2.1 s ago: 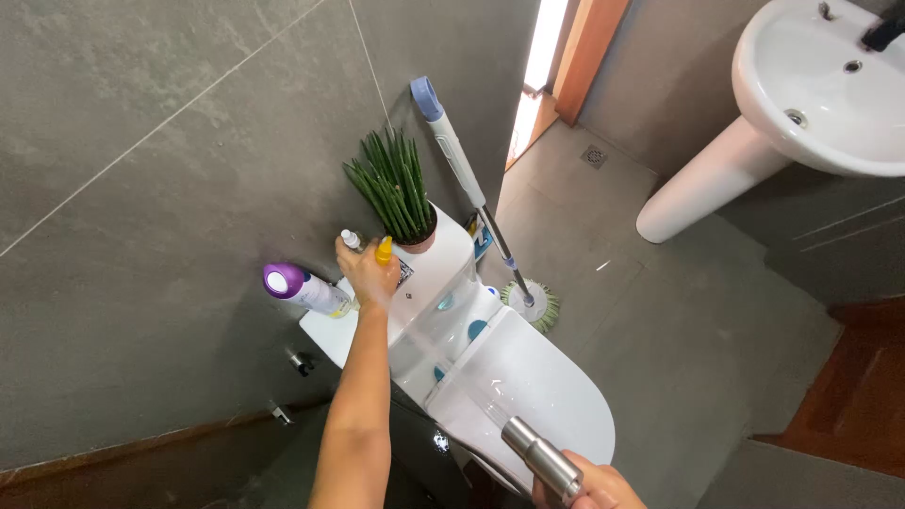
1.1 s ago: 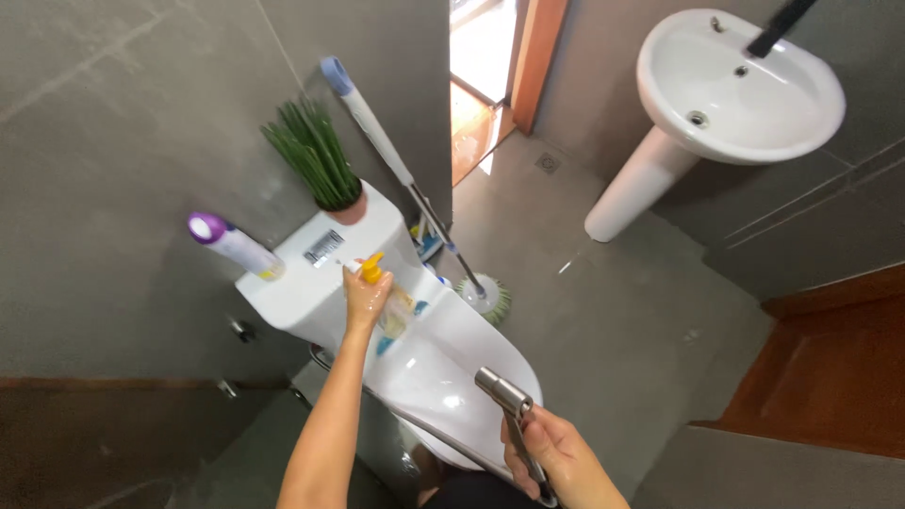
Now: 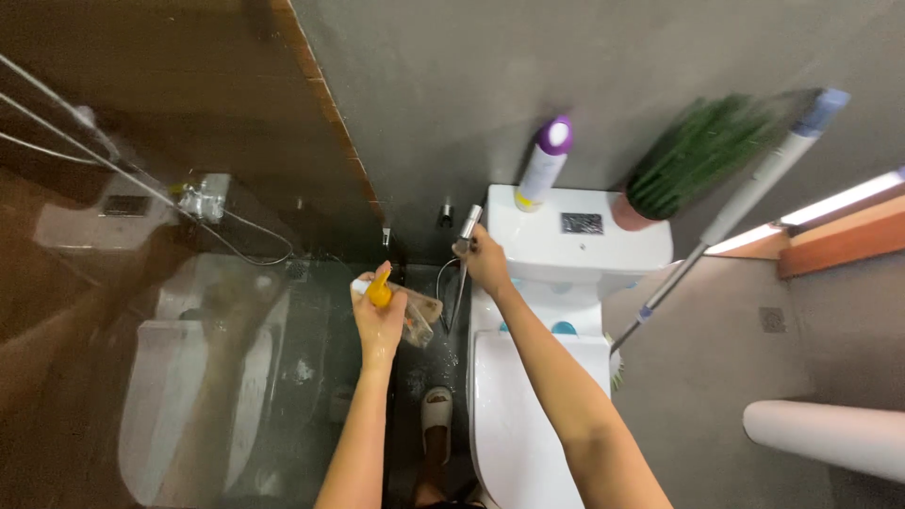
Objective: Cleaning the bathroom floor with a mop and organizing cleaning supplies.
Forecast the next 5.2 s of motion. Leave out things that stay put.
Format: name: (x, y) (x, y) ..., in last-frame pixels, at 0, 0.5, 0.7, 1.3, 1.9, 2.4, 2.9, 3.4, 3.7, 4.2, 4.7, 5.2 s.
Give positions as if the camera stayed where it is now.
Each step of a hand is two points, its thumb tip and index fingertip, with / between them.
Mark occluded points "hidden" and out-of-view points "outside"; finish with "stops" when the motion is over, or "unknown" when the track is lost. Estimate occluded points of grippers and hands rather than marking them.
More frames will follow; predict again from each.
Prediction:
chrome bidet sprayer: (468, 230) (443, 192) (444, 194) (506, 223) hidden hidden hidden hidden hidden hidden hidden hidden
bottle with yellow pump: (403, 298) (384, 283) (382, 273) (572, 377) outside outside outside outside outside outside outside hidden
clear bottle with white cap: (404, 320) (380, 283) (383, 272) (577, 396) outside outside outside outside outside outside outside hidden
left hand: (400, 291)/(382, 277) (385, 289)/(376, 263) (383, 280)/(374, 253) (579, 370)/(589, 336) outside outside outside outside outside outside outside outside
right hand: (455, 248)/(461, 233) (439, 210)/(445, 198) (438, 215)/(445, 205) (573, 361)/(549, 345) outside outside outside outside outside outside outside outside

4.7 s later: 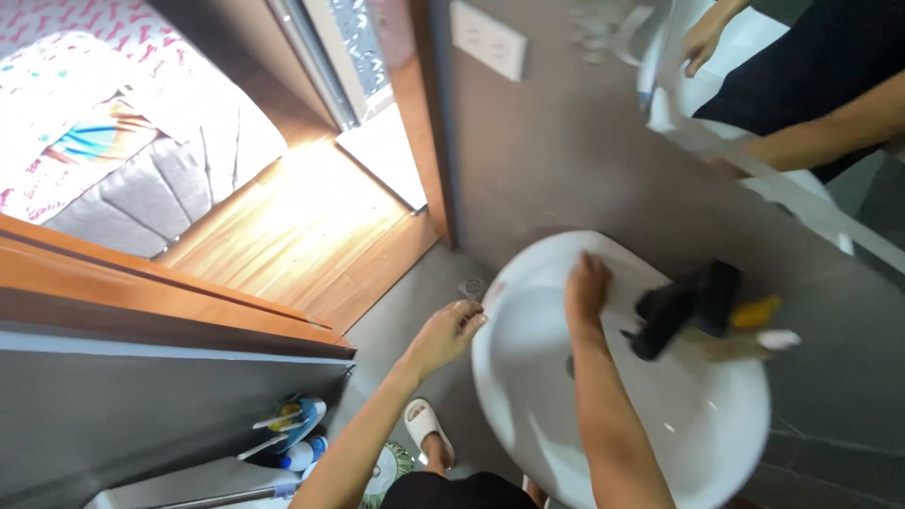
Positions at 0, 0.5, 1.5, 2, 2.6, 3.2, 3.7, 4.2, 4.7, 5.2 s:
left hand: (485, 319)/(481, 312) (378, 246)/(372, 234) (337, 178)/(336, 176) (373, 218)/(372, 219) (387, 222)/(387, 224) (360, 214)/(360, 215) (278, 177)/(278, 177) (195, 112)/(202, 112) (136, 111)/(129, 106) (9, 131)/(7, 130)
right hand: (579, 266)/(582, 254) (398, 231)/(401, 224) (389, 163)/(390, 164) (411, 216)/(412, 213) (415, 227)/(411, 219) (371, 224)/(373, 224) (286, 176)/(281, 178) (219, 121)/(213, 128) (138, 110)/(142, 118) (14, 128)/(23, 139)

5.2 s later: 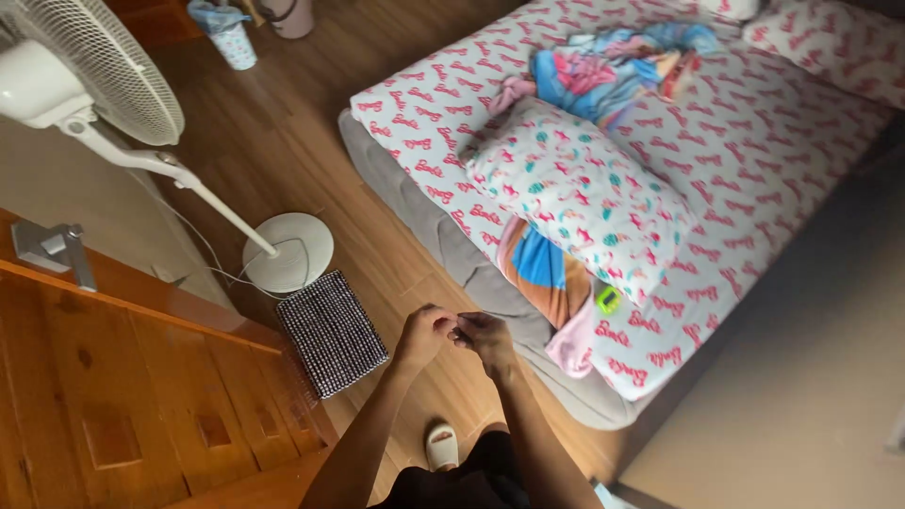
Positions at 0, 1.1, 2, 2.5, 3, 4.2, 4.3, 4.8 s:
small trash bin with blue liner: (228, 34) (228, 34) (228, 34) (228, 34) (228, 34) (236, 58) (234, 67) (201, 122)
left hand: (452, 320)/(453, 317) (284, 48)/(287, 54) outside outside outside (200, 46)/(198, 46) (199, 57)/(199, 57) (161, 102)/(159, 103)
right hand: (461, 317)/(456, 316) (306, 57)/(306, 60) outside outside outside (246, 46)/(248, 44) (241, 53)/(242, 51) (214, 101)/(210, 101)

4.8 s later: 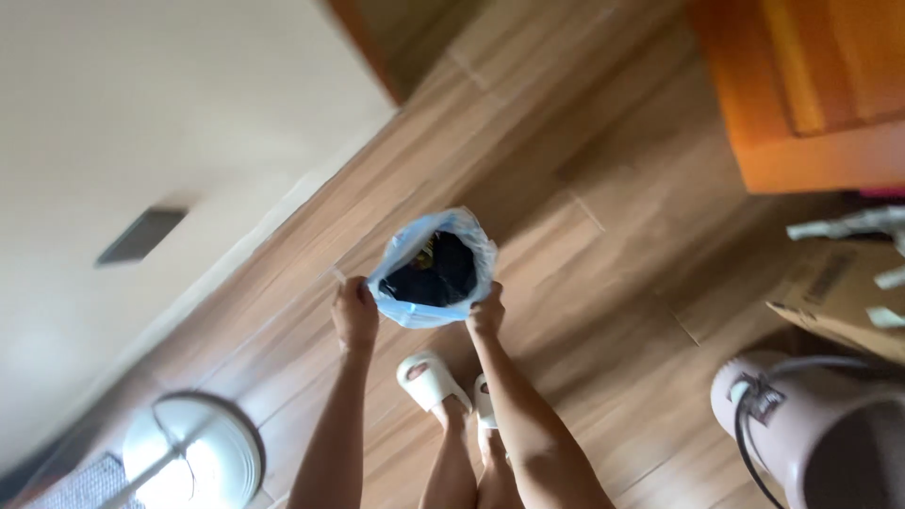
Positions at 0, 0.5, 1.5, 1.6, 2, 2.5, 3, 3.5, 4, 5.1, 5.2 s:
small trash bin with blue liner: (433, 269) (275, 266) (307, 248) (307, 248) (307, 248) hidden hidden hidden hidden hidden hidden
left hand: (363, 288)/(364, 280) (243, 314)/(244, 314) outside outside outside outside outside outside outside outside outside
right hand: (478, 298)/(485, 280) (348, 323)/(353, 307) outside outside outside outside outside outside outside outside outside

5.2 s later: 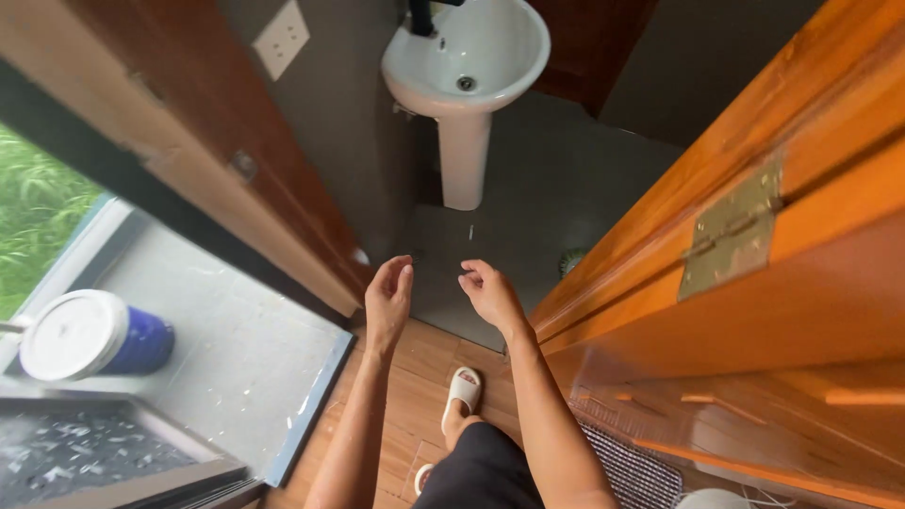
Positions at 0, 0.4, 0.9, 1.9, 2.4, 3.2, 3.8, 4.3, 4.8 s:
left hand: (408, 265)/(409, 256) (438, 175)/(440, 174) (479, 107)/(483, 122) (446, 52)/(443, 54) (430, 24)/(431, 27) (408, 52)/(401, 53) (383, 33)/(359, 15) (379, 28)/(361, 14) (391, 40)/(372, 23)
right hand: (461, 273)/(464, 260) (474, 190)/(479, 179) (521, 135)/(528, 131) outside outside (388, 29)/(387, 34) outside outside (389, 7)/(385, 14)

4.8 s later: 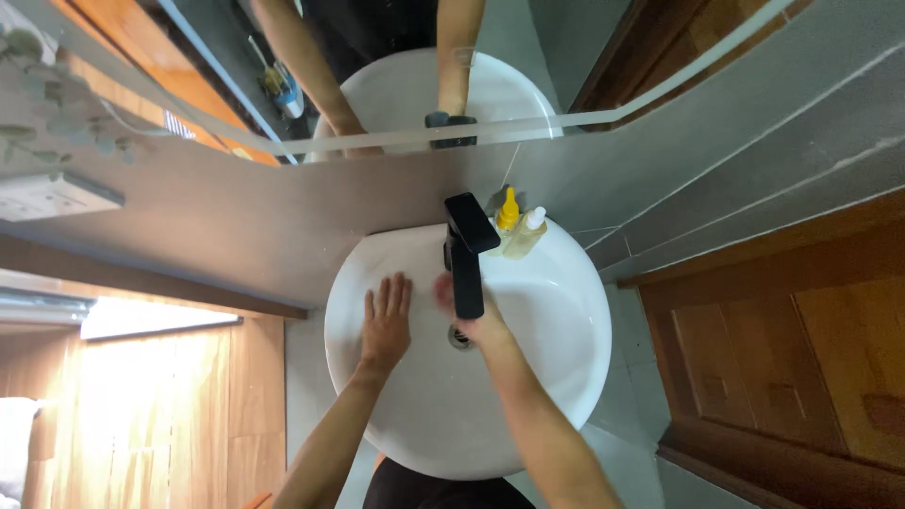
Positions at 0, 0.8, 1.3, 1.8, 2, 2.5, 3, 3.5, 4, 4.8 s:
left hand: (399, 315)/(405, 279) (510, 225)/(512, 213) (443, 328)/(443, 338) (477, 288)/(490, 282) (465, 275)/(477, 272) (468, 275)/(478, 268) (462, 270)/(482, 260) (432, 285)/(431, 309) (429, 347)/(420, 315) (329, 491)/(284, 484)
right hand: (471, 268)/(463, 266) (507, 253)/(525, 222) (451, 277)/(440, 285) (512, 284)/(504, 287) (436, 275)/(459, 267) (468, 308)/(465, 289) (452, 292)/(464, 243) (490, 340)/(500, 348) (488, 375)/(492, 372) (368, 464)/(340, 452)

